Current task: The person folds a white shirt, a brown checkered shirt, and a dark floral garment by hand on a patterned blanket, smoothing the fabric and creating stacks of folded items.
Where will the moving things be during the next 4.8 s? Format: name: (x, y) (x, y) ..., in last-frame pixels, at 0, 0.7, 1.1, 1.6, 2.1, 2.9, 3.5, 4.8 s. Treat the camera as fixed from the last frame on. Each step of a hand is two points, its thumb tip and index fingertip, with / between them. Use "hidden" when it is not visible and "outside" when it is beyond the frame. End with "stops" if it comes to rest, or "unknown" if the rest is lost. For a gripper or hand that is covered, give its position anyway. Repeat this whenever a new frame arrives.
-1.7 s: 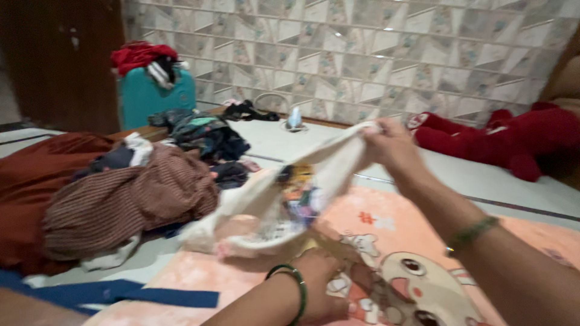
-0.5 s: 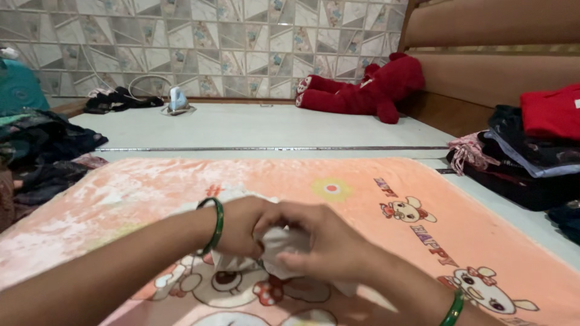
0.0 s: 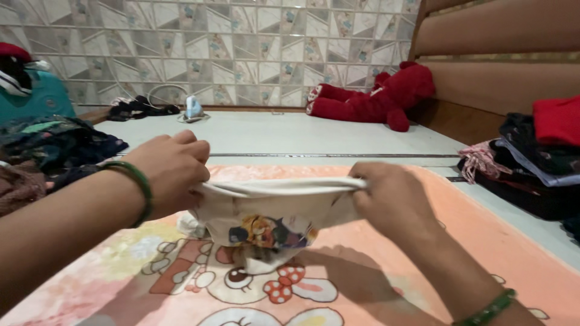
white printed T-shirt: (272, 220) (244, 213) (277, 185) (270, 245) (273, 261) (294, 253) (289, 258) (300, 257)
left hand: (195, 202)/(190, 189) (158, 190)/(149, 170) (158, 200)/(174, 187) (157, 319)/(176, 302) outside (218, 189)/(194, 204) (206, 197)/(196, 197) (256, 216)/(244, 196)
right hand: (360, 191)/(352, 182) (363, 158)/(348, 149) (397, 196)/(382, 183) (405, 294)/(404, 285) (421, 309)/(420, 302) (371, 198)/(376, 187) (365, 191)/(374, 191) (372, 200)/(379, 197)

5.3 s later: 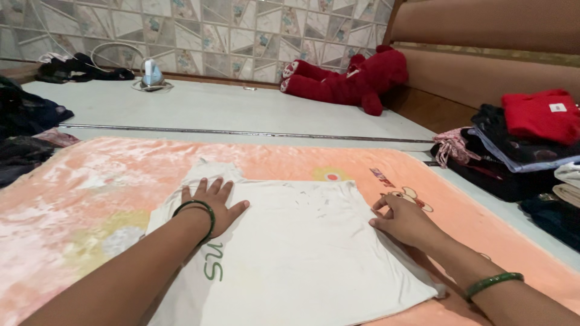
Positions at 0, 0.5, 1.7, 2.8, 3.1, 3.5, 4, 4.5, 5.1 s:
white printed T-shirt: (285, 254) (287, 254) (293, 255) (272, 257) (275, 258) (270, 257) (265, 245) (275, 242) (281, 227)
left hand: (246, 203)/(229, 181) (251, 207)/(240, 177) (270, 221)/(249, 190) (186, 297)/(179, 232) (192, 290)/(189, 223) outside (163, 278)/(176, 282) (167, 244)/(180, 227) (180, 207)/(188, 193)
right hand: (374, 223)/(379, 210) (367, 220)/(364, 203) (344, 235)/(348, 205) (338, 242)/(332, 210) (344, 247)/(336, 214) (397, 305)/(380, 284) (389, 265)/(388, 267) (377, 244)/(369, 225) (376, 215)/(374, 195)

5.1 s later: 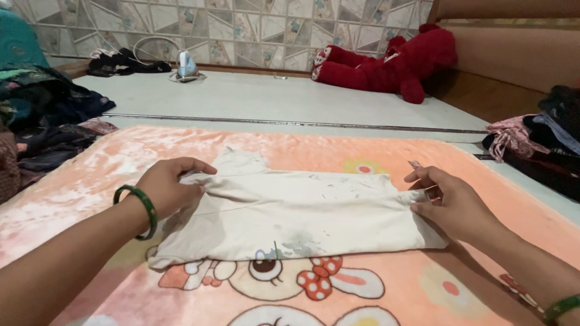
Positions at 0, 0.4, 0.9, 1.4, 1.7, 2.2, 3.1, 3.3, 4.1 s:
white printed T-shirt: (304, 216) (296, 215) (296, 212) (291, 211) (284, 212) (277, 214) (284, 215) stops
left hand: (202, 191)/(210, 177) (205, 192)/(208, 171) (277, 259)/(277, 218) (250, 251)/(248, 208) (250, 251)/(248, 208) (244, 252)/(240, 209) (231, 222)/(208, 198) (232, 224)/(206, 196) (195, 208)/(189, 186)
right hand: (410, 208)/(409, 185) (398, 213)/(391, 192) (361, 246)/(344, 211) (360, 246)/(343, 213) (339, 225)/(345, 213) (220, 191)/(223, 183) (237, 181)/(234, 175) (239, 178)/(246, 169) (225, 189)/(215, 171)

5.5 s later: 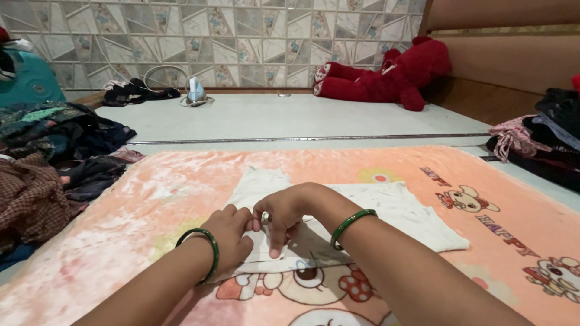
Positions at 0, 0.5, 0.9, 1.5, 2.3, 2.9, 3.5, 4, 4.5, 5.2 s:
white printed T-shirt: (331, 226) (327, 223) (334, 222) (321, 229) (324, 225) (322, 228) (328, 229) (335, 233) (326, 236) (320, 233)
left hand: (245, 242)/(248, 228) (248, 235)/(250, 221) (247, 235)/(252, 224) (260, 211)/(255, 211) (392, 196)/(387, 191) (264, 196)/(274, 182) (266, 242)/(264, 235) (271, 251)/(267, 245) (255, 226)/(262, 223) (227, 230)/(232, 218)
right hand: (275, 256)/(260, 232) (299, 229)/(296, 216) (400, 209)/(399, 202) (404, 206)/(398, 197) (408, 197)/(406, 183) (412, 200)/(408, 194) (435, 230)/(430, 223) (445, 232)/(442, 231) (381, 243)/(363, 211) (392, 232)/(384, 206)

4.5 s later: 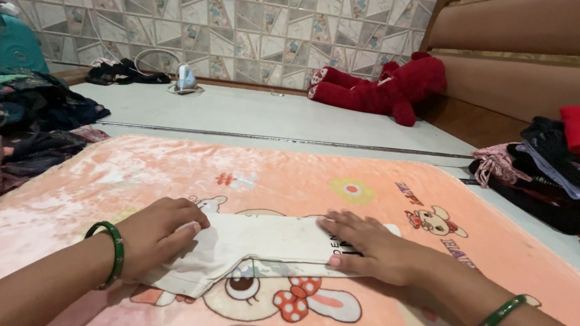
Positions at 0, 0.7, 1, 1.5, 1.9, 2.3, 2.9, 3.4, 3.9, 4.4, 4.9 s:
white printed T-shirt: (276, 245) (275, 241) (267, 245) (272, 243) (269, 245) (260, 246) (266, 256) (279, 250) (285, 250) (288, 248) (287, 244)
left hand: (195, 226)/(209, 224) (169, 227)/(179, 215) (179, 286)/(184, 269) (177, 287)/(182, 272) (195, 280)/(193, 284) (176, 238)/(184, 236) (181, 218)/(185, 238) (187, 226)/(175, 233) (183, 225)/(180, 221) (182, 232)/(187, 220) (185, 234)/(192, 215)
right hand: (334, 259)/(324, 221) (352, 248)/(350, 218) (344, 239)/(332, 215) (312, 277)/(289, 248) (314, 278)/(290, 247) (287, 282)/(273, 256) (216, 267)/(202, 270) (227, 219)/(228, 196) (233, 213)/(242, 197) (238, 214)/(241, 201) (179, 258)/(194, 214)

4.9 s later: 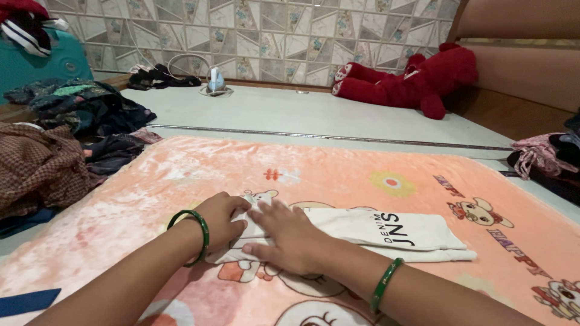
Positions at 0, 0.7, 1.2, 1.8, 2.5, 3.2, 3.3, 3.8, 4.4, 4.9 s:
white printed T-shirt: (337, 234) (341, 232) (316, 228) (338, 233) (332, 229) (274, 226) (276, 225) (270, 229) (285, 231) (287, 230)
left hand: (244, 225)/(246, 207) (237, 224)/(244, 210) (273, 213)/(274, 188) (309, 280)/(314, 234) (310, 235)/(305, 203) (230, 214)/(238, 211) (235, 212)/(238, 210) (233, 213)/(236, 190) (283, 256)/(274, 208) (281, 261)/(275, 206)
right hand: (248, 243)/(253, 206) (244, 256)/(245, 216) (340, 223)/(331, 200) (416, 230)/(443, 227) (385, 169)/(384, 177) (308, 210)/(306, 201) (303, 224)/(303, 207) (293, 248)/(295, 209) (296, 255)/(309, 209) (296, 252)/(310, 206)

